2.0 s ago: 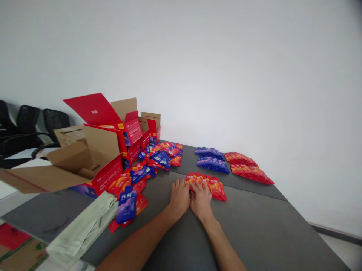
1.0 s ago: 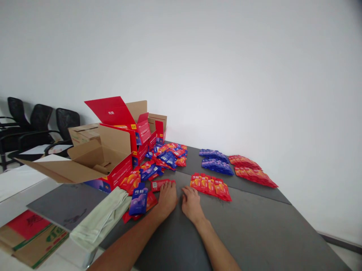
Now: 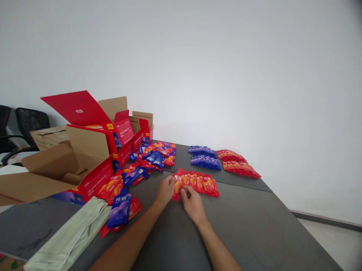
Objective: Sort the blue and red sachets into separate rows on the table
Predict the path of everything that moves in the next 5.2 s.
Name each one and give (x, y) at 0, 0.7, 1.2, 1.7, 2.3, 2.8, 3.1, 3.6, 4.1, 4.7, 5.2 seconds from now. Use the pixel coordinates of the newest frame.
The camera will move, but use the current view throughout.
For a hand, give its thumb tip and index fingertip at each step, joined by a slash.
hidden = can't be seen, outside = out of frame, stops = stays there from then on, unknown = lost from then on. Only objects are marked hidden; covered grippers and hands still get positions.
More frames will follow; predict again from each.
red sachet: (178, 187) (188, 179) (182, 187) (178, 198) (179, 193) (197, 178) (204, 180) (205, 182) (204, 182) hidden hidden
left hand: (174, 177)/(175, 184) (189, 191)/(188, 191) (184, 183)/(185, 186) (182, 182)/(182, 183) (179, 177)/(179, 181) (197, 190)/(198, 179) unknown
right hand: (183, 190)/(181, 188) (189, 190)/(191, 192) (185, 193)/(187, 198) (181, 198)/(183, 203) (182, 200)/(181, 201) (204, 186)/(204, 183) (213, 195)/(213, 182) (212, 197)/(212, 185) (209, 193)/(208, 182) (198, 187)/(195, 178) (177, 177)/(174, 169)

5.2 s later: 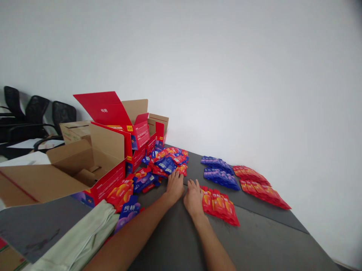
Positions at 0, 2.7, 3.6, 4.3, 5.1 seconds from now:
red sachet: (180, 171) (186, 216) (195, 199) (193, 196) (193, 196)
left hand: (182, 182)/(184, 176) (192, 201)/(192, 199) (192, 203)/(189, 196) (188, 196)/(191, 199) unknown
right hand: (190, 192)/(188, 182) (188, 231)/(187, 225) (198, 210)/(198, 204) (203, 219)/(199, 203) (205, 213)/(201, 201)

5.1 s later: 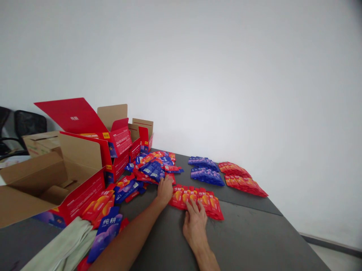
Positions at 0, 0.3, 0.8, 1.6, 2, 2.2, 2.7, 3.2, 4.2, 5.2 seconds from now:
red sachet: (170, 180) (170, 180) (176, 186) (187, 196) (184, 200) (183, 198) (188, 198) (196, 198) (196, 199) hidden
right hand: (190, 213)/(186, 201) (189, 212)/(186, 202) (187, 208)/(187, 200) (191, 206)/(189, 210) (189, 212)/(189, 213) (188, 210)/(189, 210) (194, 208)/(194, 201) (208, 210)/(205, 198) (206, 213)/(202, 202) (179, 186)/(179, 178)

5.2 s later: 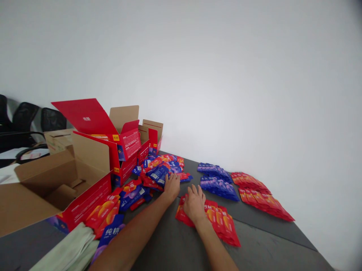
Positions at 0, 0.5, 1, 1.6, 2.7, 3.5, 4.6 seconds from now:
red sachet: (180, 176) (179, 178) (199, 197) (198, 237) outside (196, 260) (199, 217)
left hand: (177, 183)/(180, 177) (177, 180)/(178, 180) (189, 202)/(191, 204) (200, 214)/(200, 218) unknown
right hand: (189, 198)/(188, 188) (193, 203)/(191, 193) (202, 212)/(200, 208) (202, 248)/(204, 252) (207, 238)/(206, 250) (204, 240)/(201, 248) (219, 236)/(216, 220)

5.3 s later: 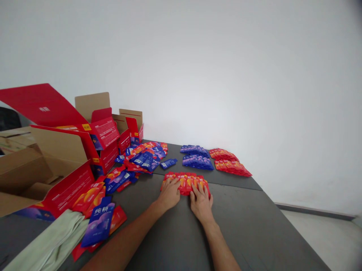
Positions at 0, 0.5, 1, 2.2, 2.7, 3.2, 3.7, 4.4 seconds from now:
red sachet: (116, 218) (116, 218) (116, 218) (146, 204) (163, 203) (176, 192) (170, 198) (171, 193)
left hand: (178, 190)/(183, 182) (180, 192)/(182, 182) (148, 203)/(146, 193) (145, 209)/(151, 203) (155, 207)/(162, 198) (168, 182)/(168, 181) stops
right hand: (193, 193)/(192, 184) (191, 191)/(192, 183) (168, 200)/(161, 193) (149, 215)/(144, 196) (169, 207)/(164, 196) (182, 196)/(181, 195) (174, 203)/(176, 208) (175, 198)/(174, 201)

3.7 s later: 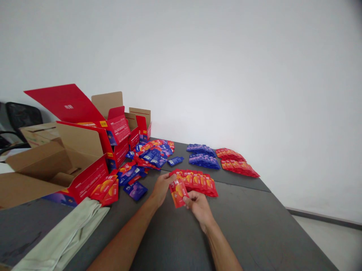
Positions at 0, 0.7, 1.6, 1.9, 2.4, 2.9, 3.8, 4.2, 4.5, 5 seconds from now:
red sachet: (179, 193) (180, 188) (182, 179) (181, 179) (179, 179) (179, 179) hidden hidden hidden hidden
red sachet: (110, 192) (110, 192) (110, 192) (110, 192) (110, 192) (110, 192) (113, 181) (137, 175) (163, 187) (179, 194)
red sachet: (101, 189) (101, 189) (101, 189) (101, 189) (101, 189) (101, 189) (103, 185) (133, 178) (155, 183) (165, 188)
left hand: (177, 176)/(178, 177) (177, 178)/(177, 179) (176, 178)/(181, 177) (176, 180)/(182, 177) (178, 185)/(186, 179) (170, 184)/(176, 177) (114, 188)/(113, 180) (130, 185)/(131, 173) (159, 189)/(155, 181) (165, 186)/(167, 181)
right hand: (184, 197)/(185, 202) (185, 193)/(183, 196) (196, 190)/(195, 181) (196, 190)/(195, 182) (195, 191)/(194, 182) (188, 187)/(186, 180) (136, 191)/(131, 186) (145, 187)/(143, 181) (165, 189)/(169, 182) (183, 195)/(182, 194)

